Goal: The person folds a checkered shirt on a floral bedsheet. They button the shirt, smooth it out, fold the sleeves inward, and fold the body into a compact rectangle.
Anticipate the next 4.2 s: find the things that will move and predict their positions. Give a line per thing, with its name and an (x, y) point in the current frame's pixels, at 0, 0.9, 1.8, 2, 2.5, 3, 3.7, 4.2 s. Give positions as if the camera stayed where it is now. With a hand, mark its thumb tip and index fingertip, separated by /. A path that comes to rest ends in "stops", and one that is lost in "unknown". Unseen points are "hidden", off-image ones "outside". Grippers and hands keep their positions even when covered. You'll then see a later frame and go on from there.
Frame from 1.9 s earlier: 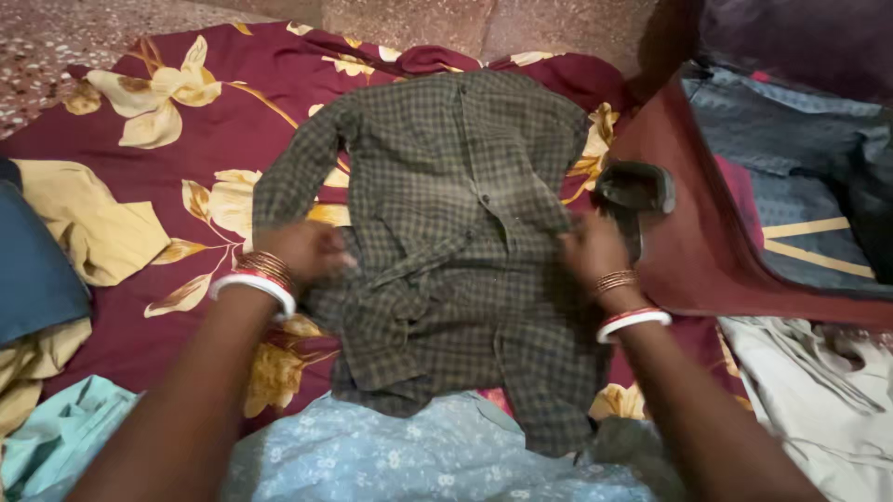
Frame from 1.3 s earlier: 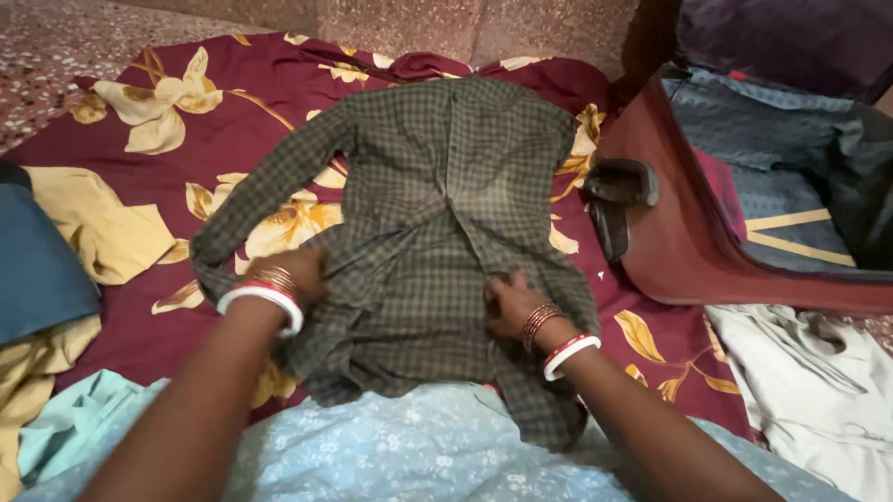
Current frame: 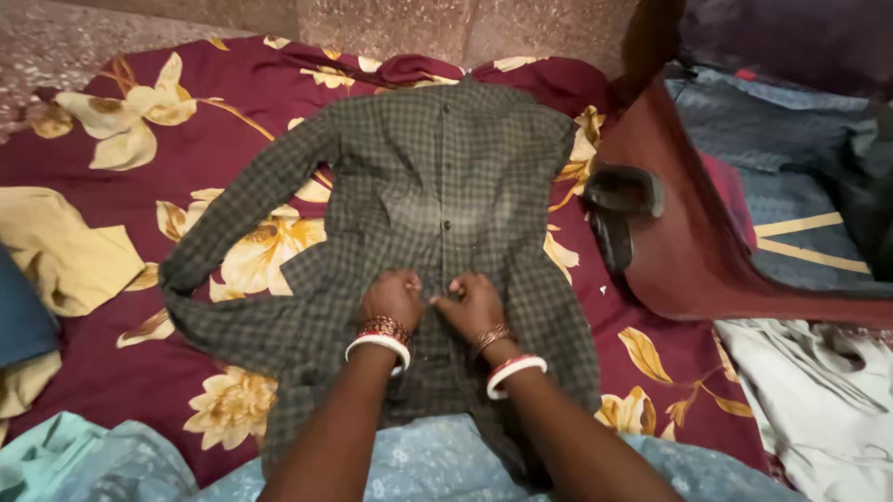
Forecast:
left hand: (418, 282)/(418, 278) (439, 287)/(437, 290) (439, 288)/(438, 286) (444, 288)/(440, 287) (439, 288)/(440, 287) (429, 305)/(428, 304) (439, 327)/(427, 327) (452, 313)/(450, 308)
right hand: (436, 301)/(457, 293) (459, 291)/(465, 286) (455, 289)/(451, 288) (451, 291)/(449, 290) (453, 284)/(451, 288) (445, 334)/(466, 323) (472, 312)/(469, 318) (473, 311)/(472, 306)

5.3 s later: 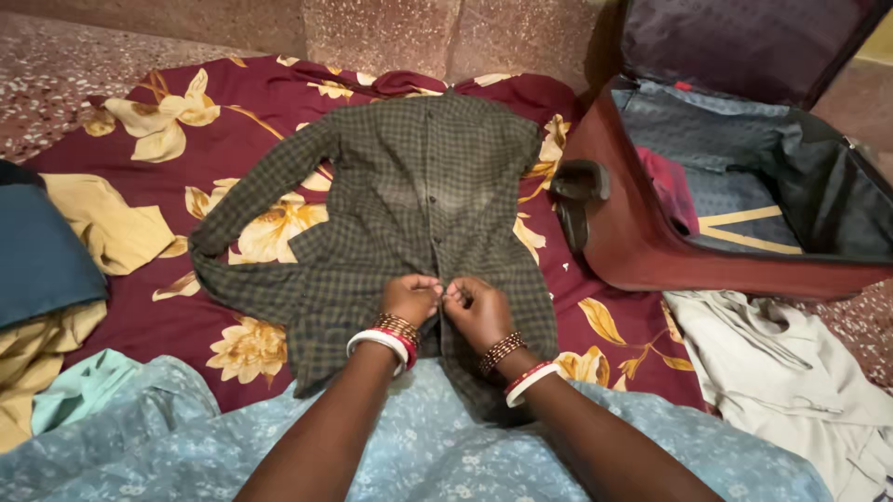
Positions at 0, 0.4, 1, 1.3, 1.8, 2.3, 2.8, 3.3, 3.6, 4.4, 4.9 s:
dark green checkered shirt: (428, 230) (427, 232) (430, 241) (415, 271) (406, 300) (410, 299) (398, 285) (414, 312) (410, 289) (404, 300) (386, 297)
left hand: (439, 288)/(438, 284) (437, 281)/(435, 276) (435, 238)/(407, 229) (396, 257)/(390, 242) (368, 319)/(369, 320) (423, 274)/(441, 238) (326, 167)/(306, 136) (422, 214)/(409, 176) (305, 147)/(309, 118) (361, 195)/(350, 149) (333, 226)/(291, 210)
right hand: (448, 299)/(450, 293) (450, 284)/(451, 289) (467, 274)/(457, 266) (437, 307)/(419, 303) (478, 258)/(466, 232) (441, 269)/(432, 257) (497, 322)/(509, 309) (437, 195)/(436, 186) (455, 260)/(480, 258) (462, 239)/(468, 222) (458, 321)/(478, 332)

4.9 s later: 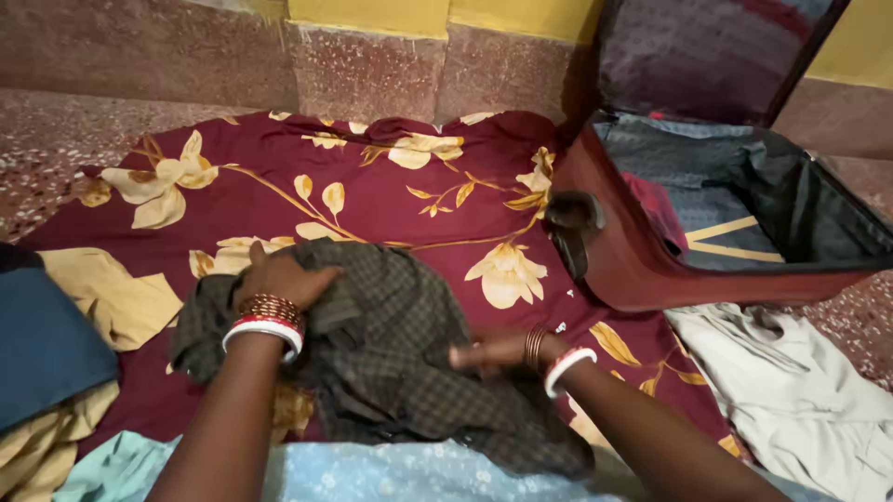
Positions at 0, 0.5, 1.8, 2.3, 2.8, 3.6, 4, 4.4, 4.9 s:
dark green checkered shirt: (391, 342) (386, 294) (416, 280) (423, 305) (407, 346) (412, 350) (419, 344) (413, 365) (418, 362)
left hand: (333, 278)/(289, 265) (265, 213)/(247, 202) (361, 290)/(333, 280) (416, 370)/(410, 371) (319, 367)/(319, 353) (274, 181)/(268, 184) (342, 269)/(309, 229) (287, 353)/(281, 353) (364, 298)/(352, 293)
right hand: (464, 358)/(484, 366) (528, 285)/(521, 275) (514, 274)/(529, 256) (558, 286)/(561, 282) (438, 296)/(417, 268) (491, 284)/(498, 265) (514, 296)/(519, 284) (515, 306)/(525, 302) (507, 286)/(516, 276)

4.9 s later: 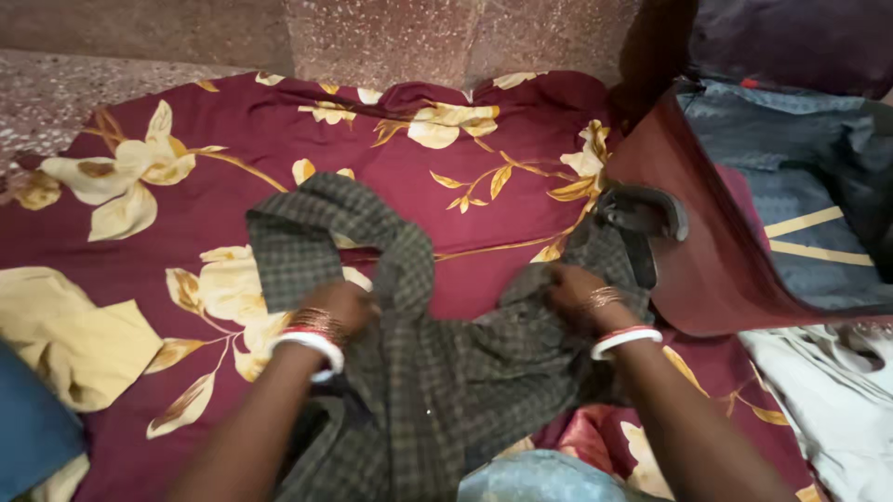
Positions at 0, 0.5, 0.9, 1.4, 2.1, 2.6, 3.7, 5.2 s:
dark green checkered shirt: (440, 376) (410, 306) (417, 263) (411, 270) (422, 257) (416, 307) (400, 326) (415, 348)
left hand: (373, 305)/(357, 296) (223, 150)/(222, 142) (411, 284)/(393, 241) (359, 363)/(317, 294) (229, 277)/(235, 267) (321, 470)/(289, 482) (269, 405)/(255, 401) (266, 199)/(257, 197)
right hand: (540, 283)/(548, 269) (620, 189)/(618, 183) (482, 289)/(479, 257) (567, 350)/(580, 345) (658, 243)/(662, 244) (627, 311)/(643, 296) (536, 383)/(528, 382) (498, 239)/(503, 230)

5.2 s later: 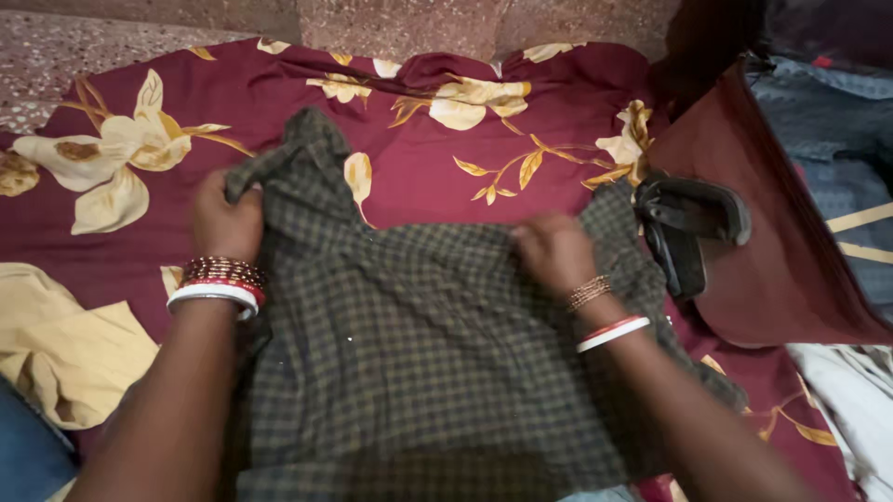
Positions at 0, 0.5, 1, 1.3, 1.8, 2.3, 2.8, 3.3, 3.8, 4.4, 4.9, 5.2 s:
dark green checkered shirt: (426, 356) (426, 351) (449, 361) (439, 377) (453, 325) (448, 330) (449, 336) (418, 335) (410, 336) (420, 337) (423, 336) (431, 337)
left hand: (255, 185)/(245, 182) (415, 249)/(409, 215) (359, 264)/(352, 250) (301, 294)/(279, 273) (288, 193)/(272, 178) (389, 227)/(367, 182) (402, 269)/(380, 228) (247, 266)/(222, 259) (165, 281)/(123, 276) (373, 249)/(359, 215) (378, 254)/(363, 213) (383, 256)/(366, 214)
right hand: (519, 234)/(526, 223) (469, 245)/(476, 237) (591, 261)/(589, 244) (651, 261)/(652, 246) (669, 191)/(680, 192) (581, 211)/(588, 197) (561, 252)/(576, 223) (430, 279)/(437, 245) (430, 282)/(433, 250) (474, 272)/(477, 237) (425, 279)/(430, 239) (575, 246)/(586, 217)

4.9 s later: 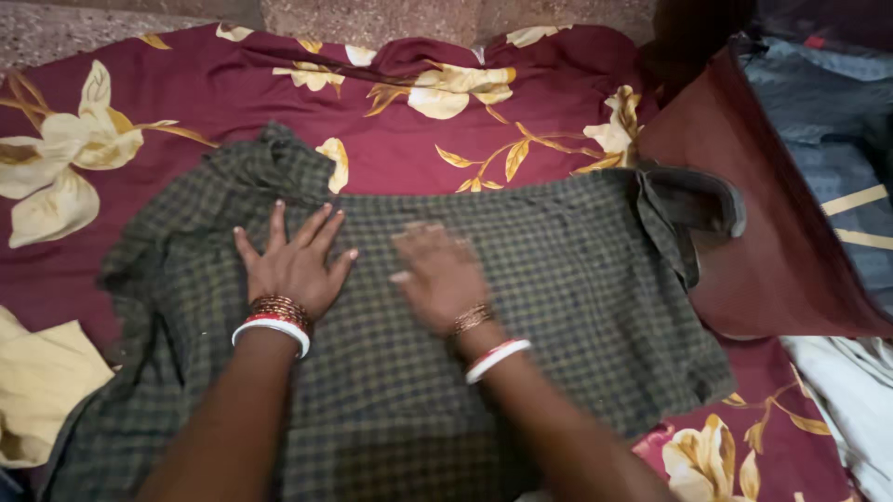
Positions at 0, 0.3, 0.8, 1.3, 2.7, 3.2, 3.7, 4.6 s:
dark green checkered shirt: (405, 335) (413, 335) (405, 323) (400, 358) (415, 376) (401, 374) (398, 377) (393, 370)
left hand: (353, 252)/(336, 209) (358, 254)/(339, 210) (342, 224)/(359, 184) (243, 269)/(259, 245) (357, 284)/(337, 256) (313, 278)/(296, 269) (372, 357)/(368, 338) (446, 325)/(439, 280)
right hand: (404, 275)/(408, 234) (558, 235)/(568, 204) (527, 198)/(522, 180) (600, 234)/(598, 226) (590, 221)/(605, 222) (618, 215)/(634, 209) (540, 307)/(541, 293) (428, 334)/(425, 292)

